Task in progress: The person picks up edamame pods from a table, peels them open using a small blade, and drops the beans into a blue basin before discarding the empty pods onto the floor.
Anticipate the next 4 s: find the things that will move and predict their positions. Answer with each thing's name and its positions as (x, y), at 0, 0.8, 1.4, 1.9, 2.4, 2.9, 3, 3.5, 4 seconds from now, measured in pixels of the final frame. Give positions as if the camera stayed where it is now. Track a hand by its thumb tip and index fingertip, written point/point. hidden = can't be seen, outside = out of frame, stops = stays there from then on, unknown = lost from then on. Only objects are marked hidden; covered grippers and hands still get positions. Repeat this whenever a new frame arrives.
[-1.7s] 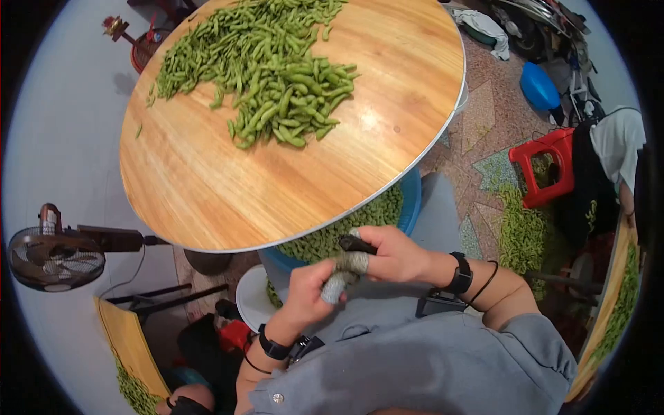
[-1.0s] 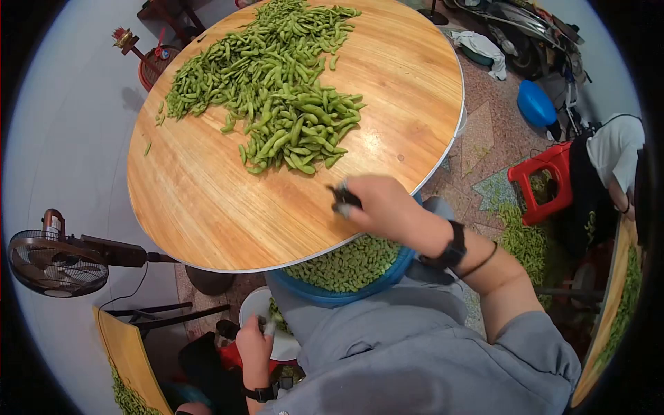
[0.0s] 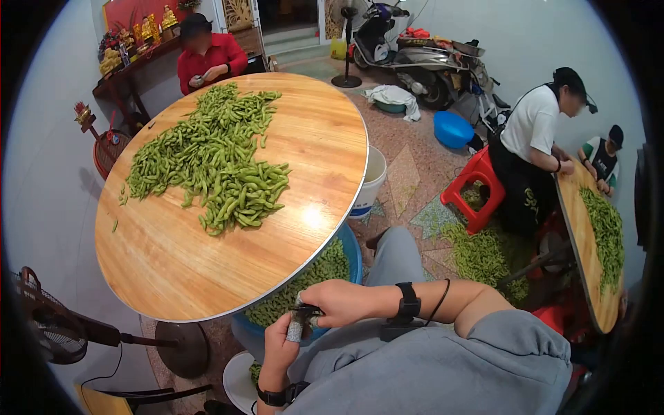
small black blade: (307, 310) (310, 316) (306, 312) (313, 311) (311, 298) (313, 282) (311, 283) (306, 280) (316, 289)
green edamame pod: (297, 314) (299, 332) (291, 316) (298, 314) (299, 304) (306, 302) (304, 303) (302, 296) (305, 302)
left hand: (301, 322)/(305, 317) (298, 341)/(309, 337) (288, 319)/(296, 318) (293, 316)/(303, 312) (297, 314)/(295, 317) (306, 310)/(314, 313) (305, 308)/(314, 311) (307, 302)/(311, 301) (298, 303)/(304, 302)
right hand: (318, 320)/(313, 307) (312, 331)/(311, 322) (314, 323)/(302, 320) (324, 317)/(308, 321) (318, 306)/(296, 301) (311, 292)/(304, 293) (307, 296)/(306, 297) (302, 290)/(299, 291) (313, 299)/(303, 292)

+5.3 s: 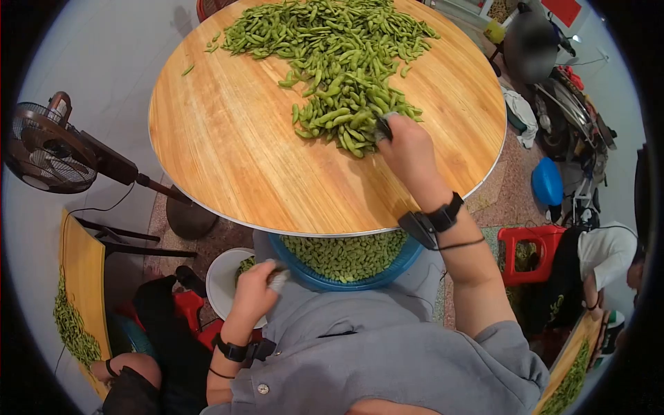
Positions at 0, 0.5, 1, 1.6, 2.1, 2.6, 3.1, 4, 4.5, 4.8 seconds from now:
small black blade: (383, 127) (415, 208) (403, 227) (382, 251) (379, 263) (387, 269) (388, 265) (365, 266) (363, 264) (357, 257)
green edamame pod: hidden (376, 214) (367, 235) (363, 240) (361, 258) (371, 267) (369, 264) (354, 275) (349, 272) (346, 273)
left hand: (281, 278)/(279, 271) (355, 210)/(364, 198) (353, 239)/(361, 246) (356, 259)/(358, 255) (352, 273)/(358, 266) (359, 278)/(368, 272) (359, 268)/(364, 273) (341, 291)/(351, 288) (341, 285)/(351, 283) (335, 282)/(343, 279)
right hand: (383, 136)/(388, 126) (402, 216)/(395, 203) (389, 234)/(382, 212) (387, 269)/(366, 249) (385, 276)/(362, 261) (393, 280)/(374, 267) (387, 275)/(371, 265) (368, 282)/(372, 267) (360, 275)/(363, 261) (359, 268)/(360, 253)

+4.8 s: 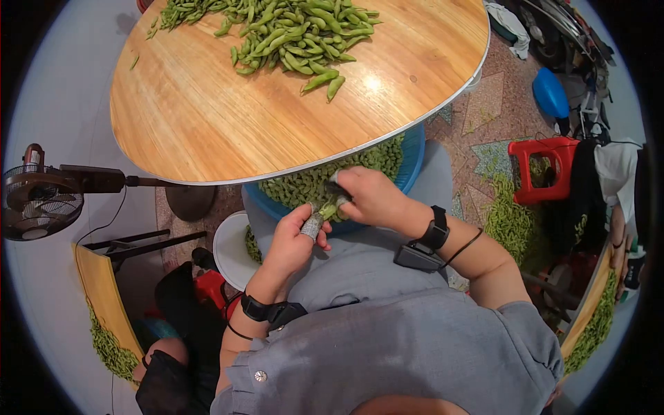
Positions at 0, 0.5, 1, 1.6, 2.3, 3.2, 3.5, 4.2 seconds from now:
small black blade: (337, 190) (333, 195) (354, 182) (349, 75) (372, 135) (361, 184) (361, 186) (357, 181)
green edamame pod: (335, 87) (335, 87) (335, 87) (334, 91) (350, 170) (328, 177) (334, 185) (332, 180)
left hand: (318, 224)/(326, 219) (313, 217)/(318, 211) (325, 210)/(329, 213) (223, 256)/(217, 245) (347, 189)/(359, 179) (330, 197)/(334, 186) (331, 202)/(322, 195) (329, 195)/(324, 199)
right hand: (342, 202)/(339, 184) (335, 204)/(332, 191) (339, 201)/(336, 198) (340, 90)/(350, 76) (356, 154)/(345, 138) (363, 202)/(339, 180) (364, 202)/(341, 183) (361, 201)/(339, 189)

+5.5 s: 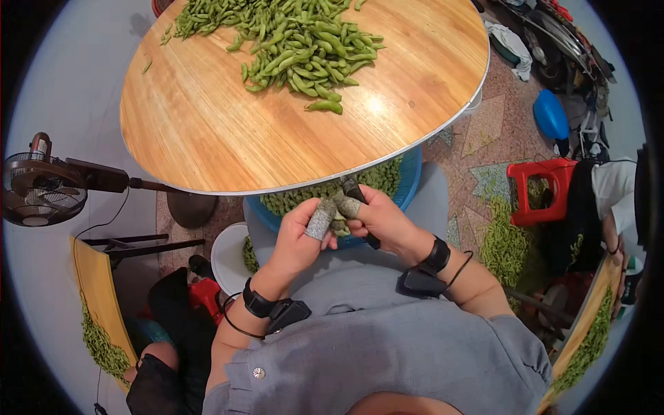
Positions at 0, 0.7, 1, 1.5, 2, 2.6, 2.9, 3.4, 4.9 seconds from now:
small black blade: (354, 193) (344, 118) (352, 192) (334, 200) (342, 204) (344, 216) (345, 209) (357, 205) (327, 89)
green edamame pod: (325, 106) (323, 122) (335, 192) (312, 191) (320, 195) (326, 206) (325, 203) (323, 201) hidden
left hand: (331, 215)/(335, 219) (253, 243)/(252, 239) (319, 219)/(331, 215) (302, 218)/(311, 219) (313, 217)/(314, 217) (319, 225)/(325, 232) (318, 223)/(308, 216) (313, 215)/(316, 223) (225, 260)/(217, 250)
right hand: (340, 202)/(337, 208) (342, 128)/(345, 116) (363, 196)/(346, 182) (341, 219)/(322, 205) (345, 220)/(325, 205) (347, 225)/(325, 211) (345, 225)/(325, 213) (353, 212)/(337, 204) (326, 99)/(332, 90)

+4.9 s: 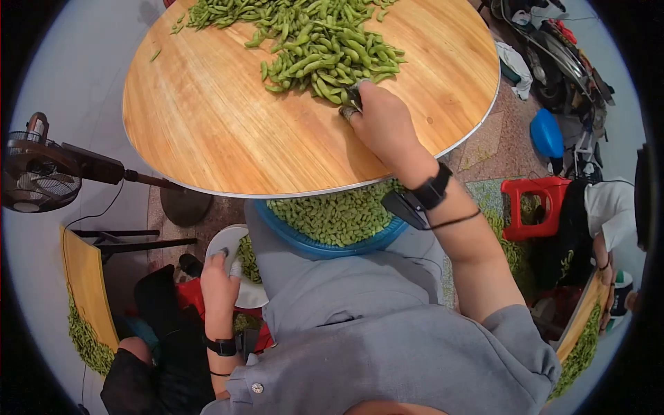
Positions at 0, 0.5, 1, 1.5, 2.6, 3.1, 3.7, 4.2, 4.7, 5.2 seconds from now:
small black blade: (355, 99) (368, 196) (368, 203) (372, 217) (364, 225) (364, 224) (361, 215) (367, 215) (362, 220) (361, 211)
green edamame pod: (345, 101) (344, 192) (339, 212) (344, 208) (336, 221) (341, 210) (342, 213) (348, 210) (337, 213) (342, 219)
left hand: (228, 264)/(221, 253) (344, 206)/(337, 201) (327, 210)/(334, 211) (339, 229)/(344, 224) (330, 228)/(337, 230) (338, 226)/(342, 222) (335, 234)/(329, 229) (343, 223)/(346, 222) (329, 219)/(333, 223) (331, 245)/(340, 243)
right hand: (352, 108)/(359, 100) (363, 212)/(365, 200) (358, 218)/(357, 202) (374, 232)/(357, 209) (368, 236)/(345, 221) (369, 240)/(349, 227) (360, 227)/(343, 216) (368, 222)/(351, 213) (362, 232)/(346, 224) (355, 232)/(361, 215)

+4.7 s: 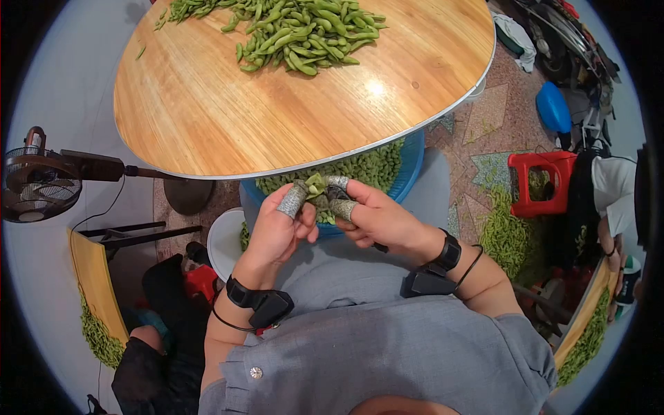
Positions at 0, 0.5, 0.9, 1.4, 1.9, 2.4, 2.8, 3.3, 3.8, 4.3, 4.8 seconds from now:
small black blade: (339, 194) (343, 186) (347, 177) (315, 76) (333, 124) (338, 121) (337, 139) (343, 183) (346, 193) (340, 191) (344, 188)
green edamame pod: (316, 188) (326, 195) (269, 203) hidden hidden hidden hidden hidden hidden hidden hidden
green edamame pod: hidden hidden hidden (307, 80) (310, 119) (300, 111) (310, 128) (324, 177) (323, 193) (329, 205) (328, 203)
left hand: (306, 195)/(310, 199) (314, 222)/(322, 220) (264, 227)/(260, 218) (236, 235)/(233, 221) (289, 132)/(297, 109) (297, 131)/(305, 129) (306, 149)/(317, 142) (316, 196)/(324, 193) (317, 205)/(323, 211) (317, 227)/(329, 220) (315, 214)/(322, 217)
right hand: (339, 207)/(323, 199) (339, 208)/(344, 190) (348, 188)/(349, 176) (316, 86)/(320, 75) (342, 132)/(325, 111) (340, 136)/(329, 108) (346, 160)/(317, 144) (359, 199)/(323, 173) (355, 207)/(331, 195) (340, 209)/(344, 187) (339, 198)/(343, 188)

